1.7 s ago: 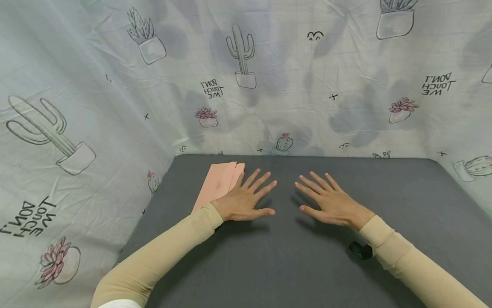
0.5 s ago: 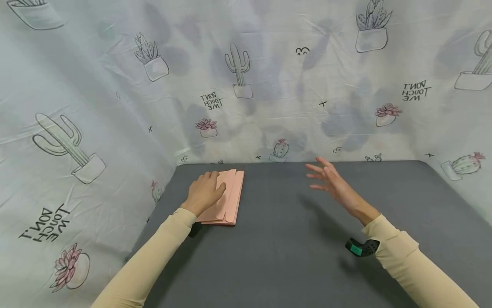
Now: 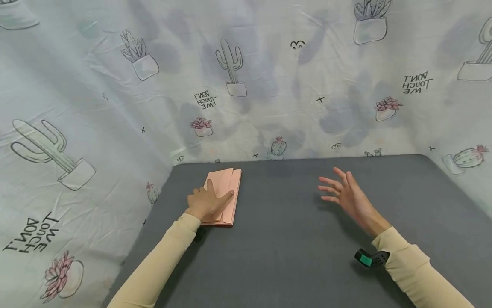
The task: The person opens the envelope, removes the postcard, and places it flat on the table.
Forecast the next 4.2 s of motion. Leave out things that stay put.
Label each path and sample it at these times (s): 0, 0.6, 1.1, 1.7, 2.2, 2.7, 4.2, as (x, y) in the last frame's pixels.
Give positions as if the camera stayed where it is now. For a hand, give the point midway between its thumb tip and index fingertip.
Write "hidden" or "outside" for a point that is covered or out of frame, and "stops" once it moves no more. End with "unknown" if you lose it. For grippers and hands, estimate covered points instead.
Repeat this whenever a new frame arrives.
pink envelope: (217, 192) (218, 192) (221, 190) (226, 201) (246, 195) (265, 194) (291, 224)
left hand: (216, 187) (217, 191) (214, 183) (211, 189) (230, 188) (247, 188) (271, 213)
right hand: (339, 170) (336, 180) (334, 180) (331, 184) (329, 185) (321, 184) (304, 192)

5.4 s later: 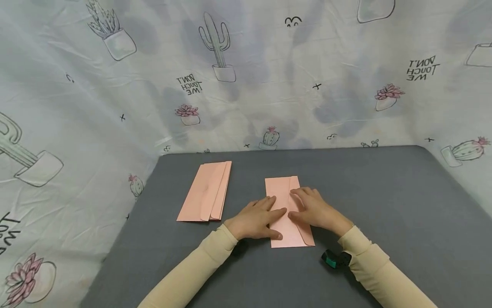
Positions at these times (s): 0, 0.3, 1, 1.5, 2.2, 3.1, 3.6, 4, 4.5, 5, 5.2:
right hand: (288, 203) (289, 203) (293, 197) (299, 193) (312, 201) (309, 210) (301, 211) (298, 205) (295, 193) stops

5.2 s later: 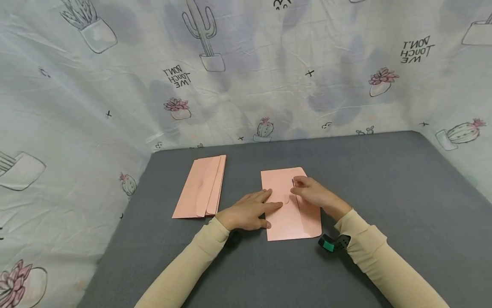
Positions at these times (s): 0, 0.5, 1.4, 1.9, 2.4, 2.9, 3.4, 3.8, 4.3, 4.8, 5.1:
right hand: (290, 185) (290, 184) (291, 192) (290, 193) (292, 193) (293, 192) (293, 192) (295, 190) (298, 187) (302, 184) (304, 183)

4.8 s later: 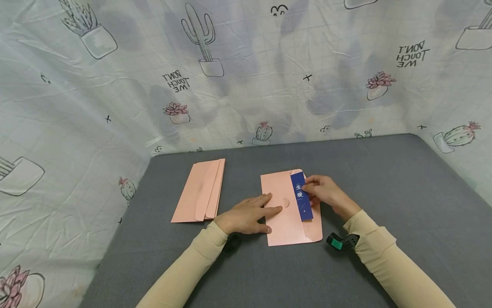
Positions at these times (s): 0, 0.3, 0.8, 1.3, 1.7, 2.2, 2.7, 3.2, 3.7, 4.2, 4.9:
blue postcard with white characters: (301, 197) (302, 196) (304, 194) (307, 192) (310, 190) (311, 185) (311, 179) (318, 172) (327, 166) (336, 164) (344, 166)
right hand: (301, 187) (302, 186) (306, 183) (310, 179) (313, 175) (317, 171) (320, 166) (329, 161) (339, 157) (349, 156) (356, 158)

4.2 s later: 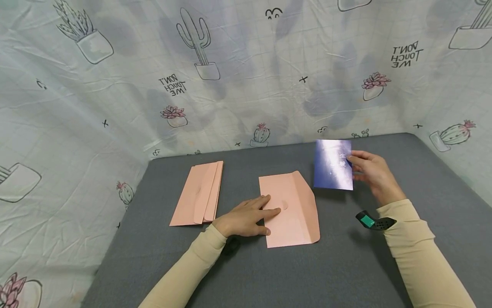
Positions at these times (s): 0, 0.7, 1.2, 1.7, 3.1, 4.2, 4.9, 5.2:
blue postcard with white characters: (333, 164) (341, 166) (344, 168) (344, 171) (350, 175) stops
right hand: (346, 156) (353, 158) (357, 159) (359, 161) (367, 167) (358, 157) (315, 168) (307, 177)

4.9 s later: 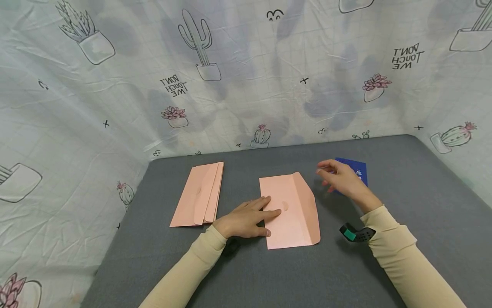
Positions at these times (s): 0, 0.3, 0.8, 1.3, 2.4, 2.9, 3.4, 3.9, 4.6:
pink envelope: (286, 210) (286, 210) (286, 210) (286, 210) (288, 205) (295, 197) (303, 185) (316, 173) (336, 163)
right hand: (316, 169) (307, 178) (302, 187) (298, 193) (305, 185) (315, 176) (328, 164) (343, 155) (368, 148)

